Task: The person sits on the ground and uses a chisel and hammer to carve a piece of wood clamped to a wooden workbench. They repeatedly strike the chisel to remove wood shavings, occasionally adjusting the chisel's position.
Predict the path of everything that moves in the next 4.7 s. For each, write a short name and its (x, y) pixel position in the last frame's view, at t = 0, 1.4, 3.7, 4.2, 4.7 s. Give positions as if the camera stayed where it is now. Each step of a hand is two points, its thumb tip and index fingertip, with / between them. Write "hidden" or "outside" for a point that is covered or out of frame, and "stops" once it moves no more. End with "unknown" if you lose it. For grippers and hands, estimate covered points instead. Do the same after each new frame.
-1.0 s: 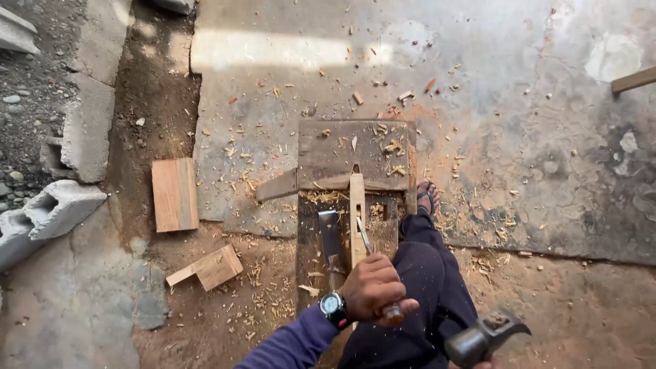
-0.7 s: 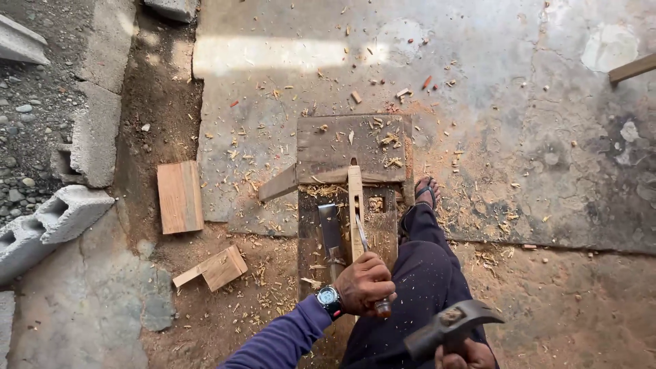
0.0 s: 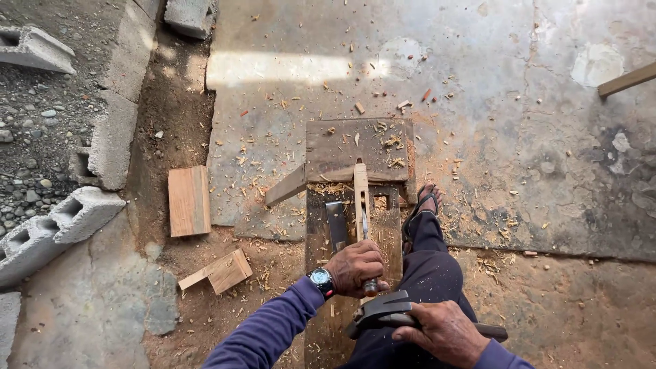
chisel with orange handle: (368, 252) (363, 242) (405, 221) (398, 211) (399, 195)
claw hammer: (410, 318) (397, 302) hidden hidden hidden
left hand: (387, 287)/(374, 273) (379, 268)/(373, 258) (440, 233)/(428, 228) (437, 214)/(420, 210) (426, 185)/(408, 183)
right hand: (396, 332)/(400, 313) (383, 314)/(399, 301) unknown

